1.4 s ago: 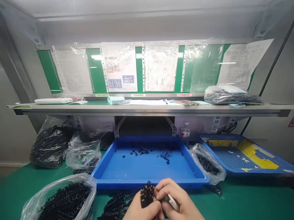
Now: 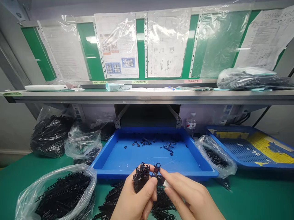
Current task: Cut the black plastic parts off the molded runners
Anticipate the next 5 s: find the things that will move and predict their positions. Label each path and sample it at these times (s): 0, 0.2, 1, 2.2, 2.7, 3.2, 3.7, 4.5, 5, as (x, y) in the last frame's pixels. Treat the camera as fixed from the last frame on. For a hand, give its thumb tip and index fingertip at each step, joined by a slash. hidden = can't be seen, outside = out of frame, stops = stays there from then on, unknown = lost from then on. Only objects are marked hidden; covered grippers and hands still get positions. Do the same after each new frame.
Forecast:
bunch of black plastic runners: (141, 177) (141, 178) (127, 165) (154, 181) (140, 169) (141, 173) (140, 174) (122, 163) (121, 159)
white-handled craft knife: (166, 183) (165, 185) (168, 169) (177, 172) (166, 181) (165, 183) (163, 184) (158, 192) (170, 184)
left hand: (157, 173)/(154, 171) (158, 175)/(153, 173) (141, 161)/(141, 162) (167, 188)/(162, 186) (154, 170)/(156, 172) (159, 176)/(155, 173) (157, 175)/(153, 176) (138, 157)/(136, 157) (132, 152)/(126, 157)
right hand: (168, 187)/(156, 173) (167, 188)/(155, 173) (162, 173)/(157, 163) (165, 170)/(173, 182) (166, 181)/(155, 174) (166, 184)/(157, 175) (165, 183)/(155, 171) (160, 198)/(157, 192) (168, 189)/(167, 193)

